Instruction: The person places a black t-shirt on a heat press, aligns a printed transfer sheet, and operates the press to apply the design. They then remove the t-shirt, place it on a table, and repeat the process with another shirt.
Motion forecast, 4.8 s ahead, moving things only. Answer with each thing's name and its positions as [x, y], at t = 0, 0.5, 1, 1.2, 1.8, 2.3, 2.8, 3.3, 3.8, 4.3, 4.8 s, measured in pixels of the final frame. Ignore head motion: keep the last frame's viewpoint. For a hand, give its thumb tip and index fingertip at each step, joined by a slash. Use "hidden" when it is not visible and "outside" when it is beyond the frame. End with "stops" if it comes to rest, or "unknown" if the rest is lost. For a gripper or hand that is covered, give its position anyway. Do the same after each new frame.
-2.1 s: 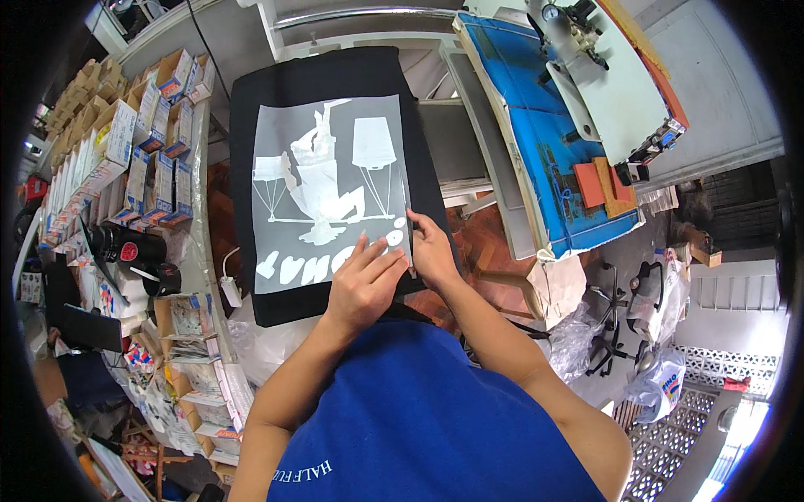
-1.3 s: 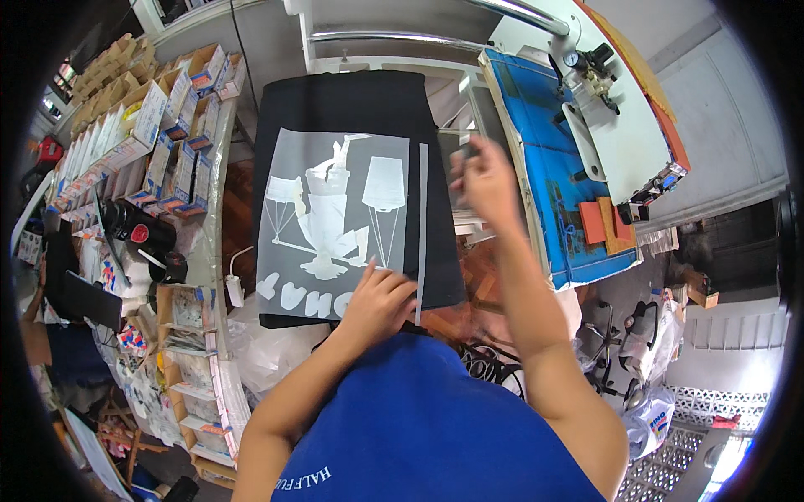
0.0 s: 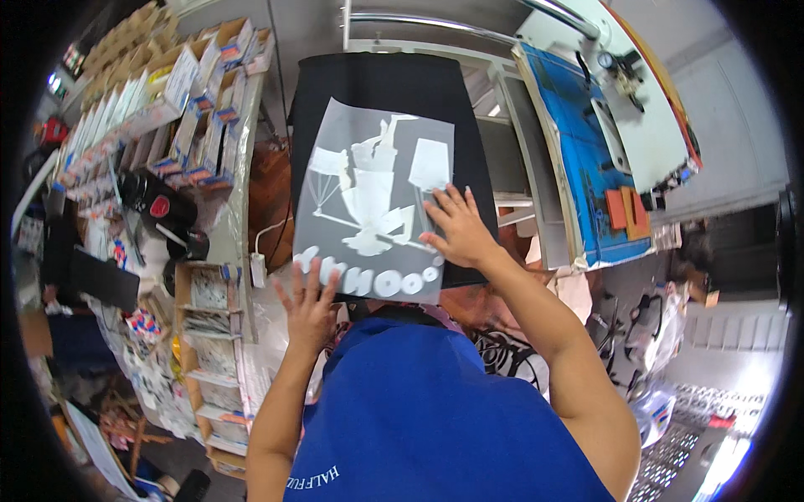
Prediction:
printed transfer sheet with vendor cartoon: [374, 201] [253, 317] [225, 318] [252, 299] [292, 339] [297, 320] [408, 219] [417, 208] [391, 155] stops
left hand: [326, 303]/[328, 276] [193, 335]/[202, 319] [175, 293]/[183, 278] [199, 294]/[206, 285] [237, 313]/[239, 323] [190, 295]/[200, 302] [333, 112]/[342, 97] [299, 110]/[301, 97] [343, 217]/[341, 195] [347, 221]/[344, 196] [333, 145]/[338, 124]
right hand: [425, 238]/[429, 206] [441, 238]/[449, 207] [483, 212]/[484, 203] [425, 283]/[424, 281] [407, 268]/[394, 255] [398, 342]/[364, 296] [473, 226]/[473, 218] [477, 206]/[479, 194] [454, 158]/[466, 141] [451, 222]/[461, 193] [444, 148]/[450, 127]

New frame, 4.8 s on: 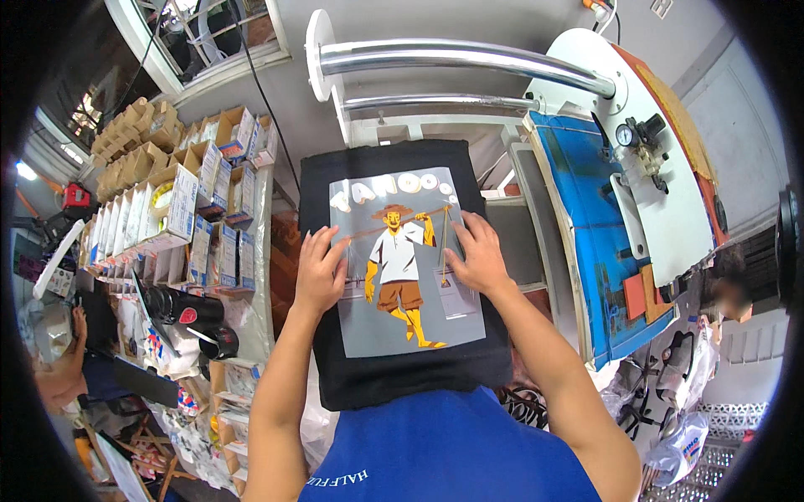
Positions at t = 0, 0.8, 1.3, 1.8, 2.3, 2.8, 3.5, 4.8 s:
left hand: [341, 266]/[343, 245] [344, 268]/[343, 246] [344, 268]/[344, 245] [344, 267]/[343, 245] [342, 266]/[342, 244] [342, 265]/[343, 243] [305, 221]/[316, 231] [257, 221]/[270, 210]
right hand: [453, 256]/[459, 231] [455, 253]/[453, 229] [454, 255]/[453, 231] [453, 256]/[452, 231] [453, 254]/[451, 230] [452, 254]/[451, 229] [487, 212]/[482, 220] [502, 195]/[500, 182]

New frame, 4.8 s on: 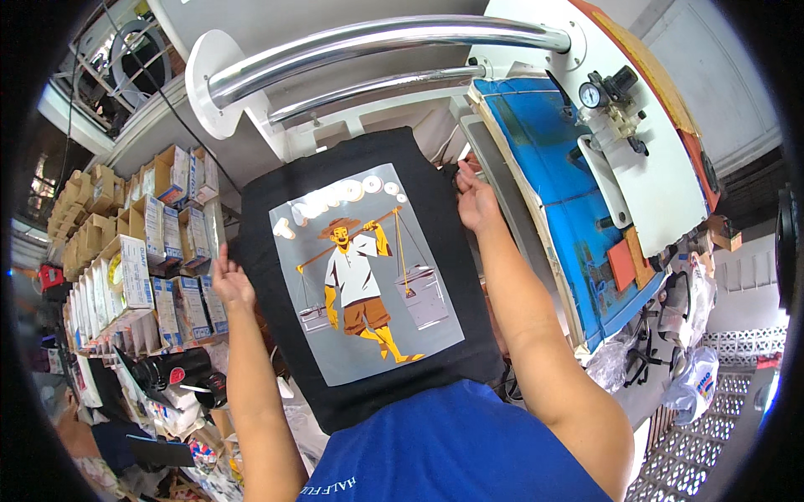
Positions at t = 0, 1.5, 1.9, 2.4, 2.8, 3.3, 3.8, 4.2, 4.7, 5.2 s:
black t-shirt: [364, 281] [370, 307] [370, 307] [370, 307] [370, 307] [370, 307] [370, 307] hidden hidden hidden
sliding heat press head with blue platen: [597, 195] [597, 195] [597, 195] [597, 195] [593, 183] [575, 190] [457, 287] [366, 327] [348, 363] [353, 334]
left hand: [207, 267]/[217, 251] [333, 381]/[330, 372] stops
right hand: [452, 174]/[448, 160] [451, 337]/[452, 324] [450, 334]/[451, 323] [471, 331]/[475, 314] [654, 237]/[660, 231] [601, 259]/[623, 240] [477, 364]/[570, 332] [390, 403]/[447, 399] [367, 418]/[394, 417] [376, 419]/[355, 392]

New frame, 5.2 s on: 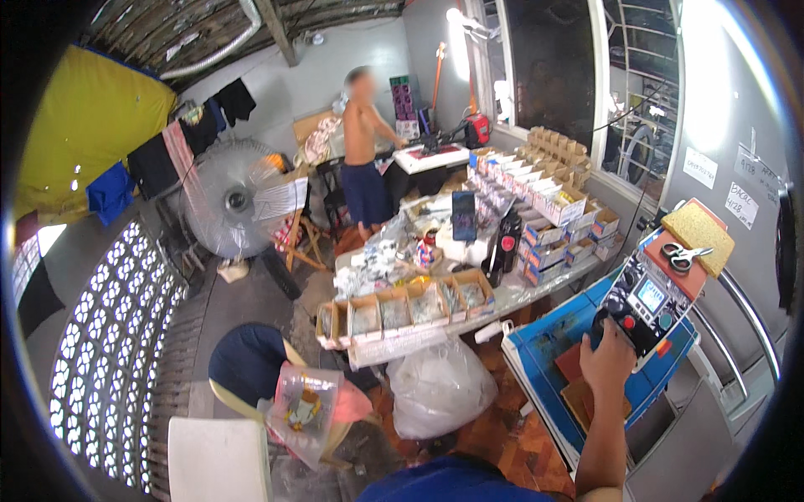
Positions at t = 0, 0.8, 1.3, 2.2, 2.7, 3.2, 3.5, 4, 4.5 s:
left hand: [338, 439]/[332, 447] [393, 434]/[374, 439] [454, 441]/[433, 442] [446, 430]/[424, 429] [432, 409]/[416, 408] [374, 440]/[371, 438] [385, 437]/[383, 438] [426, 402]/[424, 403] [435, 405]/[438, 402]
right hand: [588, 341]/[607, 322] [582, 343]/[603, 326] [585, 338]/[604, 326] [588, 338]/[607, 324] [588, 342]/[608, 329] [589, 340]/[609, 335] [596, 336]/[618, 337] [581, 325]/[598, 335] [584, 325]/[595, 338]

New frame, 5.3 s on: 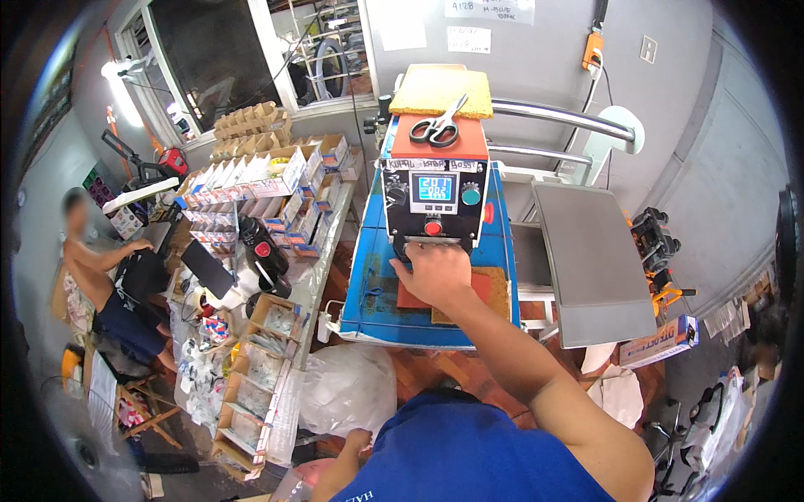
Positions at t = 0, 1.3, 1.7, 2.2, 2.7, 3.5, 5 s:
black t-shirt: hidden hidden [364, 313] [364, 313] [426, 260] outside outside
sliding heat press head with blue platen: [431, 216] [431, 216] [463, 222] [561, 217] [611, 216] hidden hidden
printed transfer sheet with vendor cartoon: [299, 484] [299, 484] [299, 484] [299, 484] [299, 484] [299, 484] outside
left hand: [373, 438]/[371, 438] [470, 426]/[466, 414] [458, 412]/[453, 406] [363, 350]/[362, 346] [331, 322]/[334, 327] outside outside
right hand: [398, 265]/[417, 259] [408, 260]/[418, 245] [450, 263]/[468, 254] [577, 256]/[591, 263] [621, 257]/[635, 250] [336, 192]/[283, 188] [394, 421]/[390, 414]

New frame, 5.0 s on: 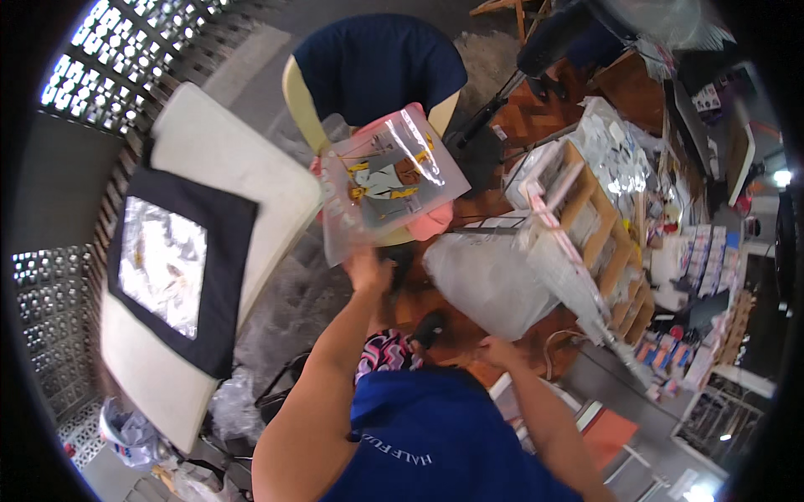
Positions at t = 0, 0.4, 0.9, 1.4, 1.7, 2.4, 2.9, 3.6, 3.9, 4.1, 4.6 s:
printed transfer sheet with vendor cartoon: [389, 179] [401, 160] [428, 113] [458, 140] [560, 210] [557, 162] [587, 200] [587, 200] [587, 200] [587, 200] hidden
black t-shirt with white size sticker: hidden [359, 185] [382, 171] [385, 187] [452, 307] [472, 423] [508, 405] [455, 486] outside outside outside
beige paper insert: hidden hidden hidden hidden hidden hidden hidden [489, 456] [457, 486] outside [412, 490]
left hand: [380, 258]/[361, 239] [400, 199]/[396, 197] [449, 169]/[443, 139] [473, 183]/[485, 151] [575, 244]/[592, 228] [630, 103]/[636, 97] [535, 381]/[542, 386] [478, 451]/[485, 446] [462, 470]/[465, 466] [474, 484]/[477, 482] outside
right hand: [476, 352]/[481, 345] [432, 282]/[435, 283] [426, 182]/[443, 176] [422, 201]/[429, 185] [455, 332]/[459, 318] [452, 436]/[463, 428] [476, 424]/[487, 420] [438, 475]/[443, 474] [407, 499]/[409, 497] outside [398, 497]/[402, 497]

